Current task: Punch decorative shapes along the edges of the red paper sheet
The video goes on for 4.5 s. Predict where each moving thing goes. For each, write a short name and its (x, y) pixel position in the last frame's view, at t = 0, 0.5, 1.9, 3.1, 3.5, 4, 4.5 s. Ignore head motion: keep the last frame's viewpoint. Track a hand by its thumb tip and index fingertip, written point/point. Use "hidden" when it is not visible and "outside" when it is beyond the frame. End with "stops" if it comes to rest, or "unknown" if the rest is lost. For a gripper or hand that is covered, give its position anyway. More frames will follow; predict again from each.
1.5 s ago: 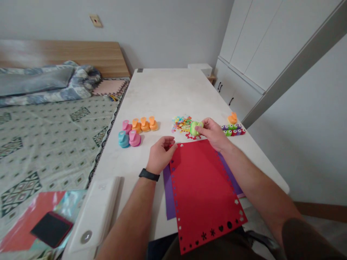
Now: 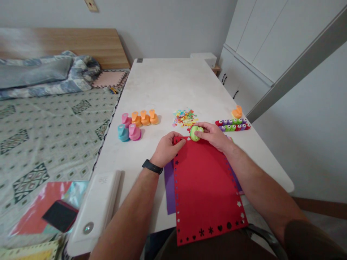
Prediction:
right hand: (194, 133)/(193, 126) (193, 136)/(192, 129) (193, 138)/(193, 133) stops

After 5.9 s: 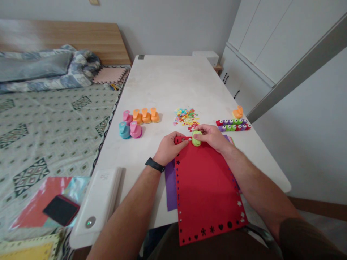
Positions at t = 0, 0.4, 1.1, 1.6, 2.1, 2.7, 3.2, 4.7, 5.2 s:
red paper sheet: (207, 185) (207, 184) (206, 185) (206, 186) (206, 188) (207, 190) (207, 190) (201, 200) (205, 194)
lime green craft punch: (197, 138) (197, 138) (201, 129) (202, 127) (202, 126) (198, 135) (199, 128) (144, 128) (145, 127)
left hand: (189, 142)/(185, 140) (190, 141)/(185, 140) (189, 141)/(185, 141) (189, 142)/(185, 141) (190, 145)/(188, 144) (193, 152)/(192, 149) (192, 151)/(192, 149) (186, 145)/(191, 137) (189, 147)/(189, 147)
right hand: (194, 137)/(195, 134) (194, 137)/(195, 133) (199, 126)/(200, 124) (201, 123)/(202, 121) (204, 120)/(202, 123) (198, 129)/(196, 134) (201, 123)/(199, 125) (137, 124)/(147, 127) (198, 97)/(203, 99)

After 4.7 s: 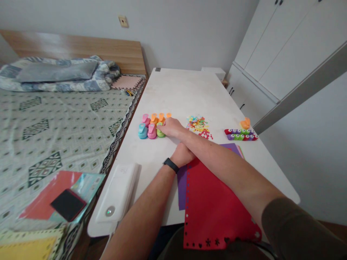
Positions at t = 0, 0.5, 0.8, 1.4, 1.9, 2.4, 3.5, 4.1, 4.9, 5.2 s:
red paper sheet: (213, 201) (217, 196) (217, 195) (217, 195) (216, 194) (214, 190) stops
orange craft punch: (245, 123) (245, 123) (245, 123) (243, 119) (221, 133) (219, 140) (217, 143) stops
left hand: (199, 148)/(203, 141) (202, 150)/(201, 150) (202, 150)/(201, 150) (202, 149)/(201, 149) (202, 148)/(200, 147) (203, 145)/(199, 145) stops
right hand: (156, 126)/(163, 129) (211, 107)/(215, 109) (244, 117)/(249, 119) (240, 116)/(243, 118) (220, 135)/(217, 127) (217, 140)/(213, 134) (213, 145)/(210, 139) stops

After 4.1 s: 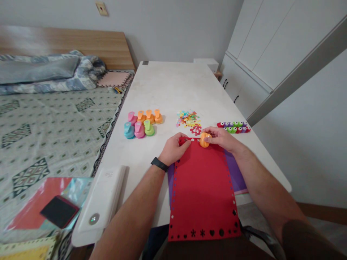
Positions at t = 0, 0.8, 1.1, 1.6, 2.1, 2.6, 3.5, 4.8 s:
orange craft punch: (204, 139) (205, 140) (205, 141) (205, 140) (209, 131) (209, 128) (200, 121) (200, 121)
right hand: (203, 140)/(202, 134) (204, 140)/(202, 135) (204, 141)/(202, 135) (203, 140)/(201, 135) (208, 129)/(207, 126) (210, 125)/(208, 122) (198, 121)/(201, 113) (203, 113)/(196, 122)

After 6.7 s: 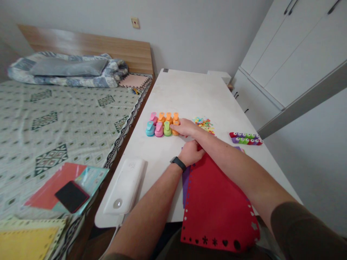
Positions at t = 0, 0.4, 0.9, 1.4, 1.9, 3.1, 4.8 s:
red paper sheet: (214, 199) (216, 197) (219, 199) (220, 201) (220, 202) (220, 200) (221, 198)
left hand: (206, 149)/(208, 145) (206, 149)/(205, 148) (210, 153)/(209, 153) (211, 147)/(209, 143) (203, 135)/(204, 136) (208, 139)/(209, 147) (208, 153)/(203, 156)
right hand: (169, 126)/(176, 131) (206, 122)/(208, 122) (230, 149)/(228, 146) (226, 153)/(223, 154) (227, 156)/(224, 157) (226, 156)/(223, 155) (231, 133)/(229, 130)

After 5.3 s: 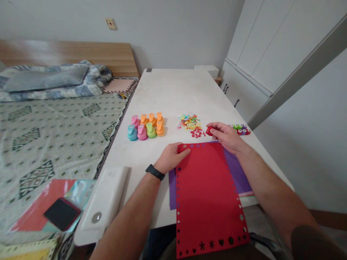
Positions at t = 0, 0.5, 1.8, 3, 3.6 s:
small red craft punch: (209, 131) (212, 133) (209, 141) (209, 145) (209, 146)
right hand: (210, 130)/(207, 127) (213, 133)/(211, 129) (209, 143)/(204, 136) (209, 150)/(205, 145) (207, 150)/(206, 146)

